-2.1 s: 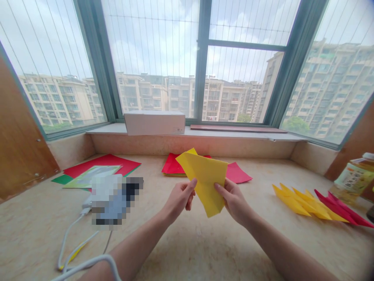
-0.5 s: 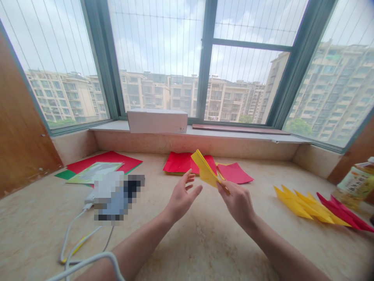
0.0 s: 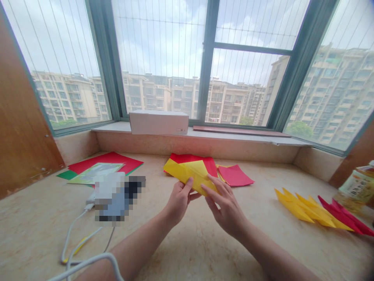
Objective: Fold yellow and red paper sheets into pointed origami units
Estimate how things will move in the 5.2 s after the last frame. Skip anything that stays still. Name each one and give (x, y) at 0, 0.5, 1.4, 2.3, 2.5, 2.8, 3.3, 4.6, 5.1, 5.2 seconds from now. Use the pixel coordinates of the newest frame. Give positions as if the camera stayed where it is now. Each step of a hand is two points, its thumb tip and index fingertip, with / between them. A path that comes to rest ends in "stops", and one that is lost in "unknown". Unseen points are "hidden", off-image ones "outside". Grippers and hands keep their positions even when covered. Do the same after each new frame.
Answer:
yellow origami paper: (192, 174) (197, 175) (194, 174) (191, 171) (191, 170) (194, 172) (193, 172) (190, 174) (200, 168) (205, 164)
left hand: (195, 178)/(199, 175) (200, 184)/(199, 176) (197, 183)/(196, 174) (195, 179)/(194, 174) (195, 180)/(195, 174) (198, 181)/(197, 173) (199, 180)/(198, 176) (196, 182)/(195, 174) (194, 177)/(190, 168) (189, 172)/(182, 162)
right hand: (209, 197)/(203, 184) (222, 185)/(228, 178) (229, 181)/(221, 180) (223, 182)/(222, 176) (221, 185)/(218, 179) (219, 187)/(216, 179) (217, 186)/(213, 184) (217, 184)/(213, 175) (225, 179)/(219, 184) (228, 176)/(222, 182)

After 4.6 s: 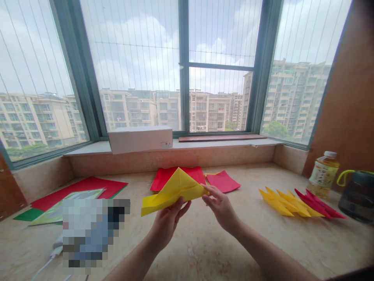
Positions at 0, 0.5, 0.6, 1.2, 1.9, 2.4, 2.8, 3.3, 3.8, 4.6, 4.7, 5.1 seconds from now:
yellow origami paper: (176, 190) (185, 182) (190, 177) (191, 182) (195, 197) (194, 194) (193, 196) (194, 198) (193, 200) (202, 210) (199, 211) (203, 213)
left hand: (182, 198)/(181, 190) (179, 193)/(176, 184) (174, 189)/(167, 179) (171, 188)/(177, 189) (178, 195)/(177, 200) (172, 193)/(180, 188) (175, 190)/(180, 195) (177, 191)/(178, 192) (177, 191)/(171, 193) (183, 209)/(192, 197) (182, 208)/(192, 197) (186, 216)/(197, 208)
right hand: (203, 196)/(200, 187) (211, 189)/(207, 196) (213, 187)/(209, 193) (215, 186)/(212, 191) (216, 186)/(210, 187) (215, 187)/(211, 183) (213, 190)/(210, 187) (215, 192)/(209, 180) (216, 191)/(208, 186) (218, 198)/(214, 195) (214, 198)/(212, 195) (210, 193)/(214, 189)

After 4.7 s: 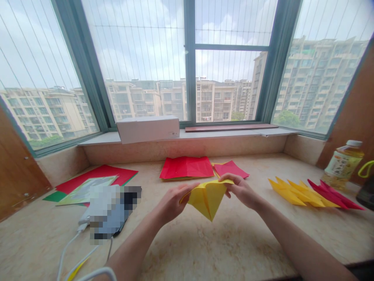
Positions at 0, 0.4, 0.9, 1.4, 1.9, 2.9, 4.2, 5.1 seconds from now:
yellow origami paper: (207, 197) (212, 199) (211, 198) (210, 193) (211, 190) (206, 174) (201, 180) (198, 179)
left hand: (191, 195)/(201, 184) (195, 201)/(206, 194) (197, 204)/(207, 193) (197, 204)/(202, 188) (195, 199)/(201, 183) (192, 188)/(196, 182) (188, 188)/(187, 178) (201, 192)/(203, 195)
right hand: (223, 186)/(220, 183) (219, 181)/(223, 177) (216, 184)/(220, 173) (228, 181)/(223, 176) (226, 179)/(226, 176) (223, 177)/(219, 175) (220, 181)/(214, 174) (216, 191)/(208, 183)

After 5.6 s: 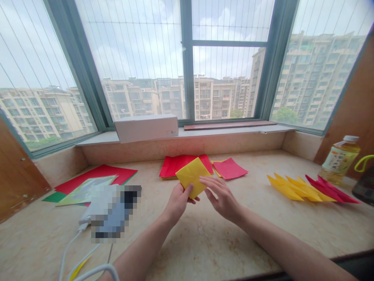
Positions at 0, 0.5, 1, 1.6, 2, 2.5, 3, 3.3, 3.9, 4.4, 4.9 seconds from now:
yellow origami paper: (194, 176) (202, 190) (205, 191) (204, 184) (200, 183) (204, 176) (208, 182) (211, 183) (209, 187) (205, 190) (200, 197)
left hand: (197, 184)/(196, 185) (193, 182)/(194, 185) (195, 184)/(195, 192) (192, 184)/(200, 180) (193, 185)/(197, 177) (197, 186)/(196, 172) (196, 187)/(197, 179) (198, 188)/(200, 185) (198, 186)/(192, 173) (200, 187)/(202, 186) (195, 181)/(194, 179)
right hand: (207, 191)/(200, 180) (209, 187)/(204, 197) (212, 178)/(202, 179) (209, 199)/(202, 184) (214, 194)/(206, 178) (215, 189)/(213, 178) (219, 183)/(217, 182) (221, 178)/(222, 184) (217, 178)/(215, 179) (216, 181)/(212, 188) (207, 196)/(201, 197)

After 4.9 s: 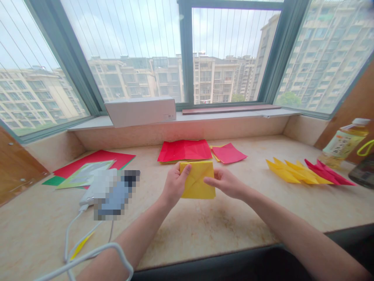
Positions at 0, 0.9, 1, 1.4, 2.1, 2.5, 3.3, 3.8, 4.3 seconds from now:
yellow origami paper: (198, 180) (205, 182) (205, 177) (200, 172) (210, 177) (208, 173) (201, 165) (205, 169) (204, 171)
left hand: (192, 165)/(192, 163) (208, 185)/(213, 187) (212, 188)/(216, 191) (203, 178)/(205, 181) (206, 182)/(204, 188) (201, 175)/(203, 181) (198, 176)/(193, 157) (207, 185)/(206, 171) (207, 183)/(209, 172)
right hand: (205, 180)/(199, 180) (205, 175)/(206, 167) (206, 174)/(206, 161) (203, 178)/(202, 181) (209, 173)/(208, 165) (211, 168)/(211, 174) (213, 168)/(209, 159) (207, 177)/(211, 156) (207, 178)/(203, 160)

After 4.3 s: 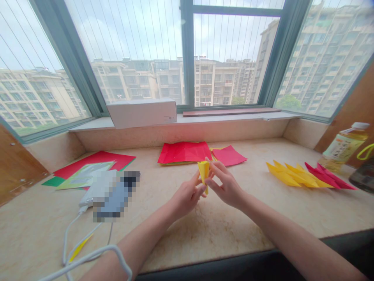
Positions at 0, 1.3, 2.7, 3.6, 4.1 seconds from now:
yellow origami paper: (204, 173) (201, 181) (204, 179) (200, 169) (204, 174)
left hand: (207, 185)/(209, 174) (205, 186)/(204, 168) (209, 188)/(209, 190) (198, 173)/(201, 191) (201, 180)/(203, 207)
right hand: (207, 180)/(203, 162) (213, 179)/(203, 173) (208, 175)/(206, 179) (205, 182)/(212, 200) (208, 177)/(207, 197)

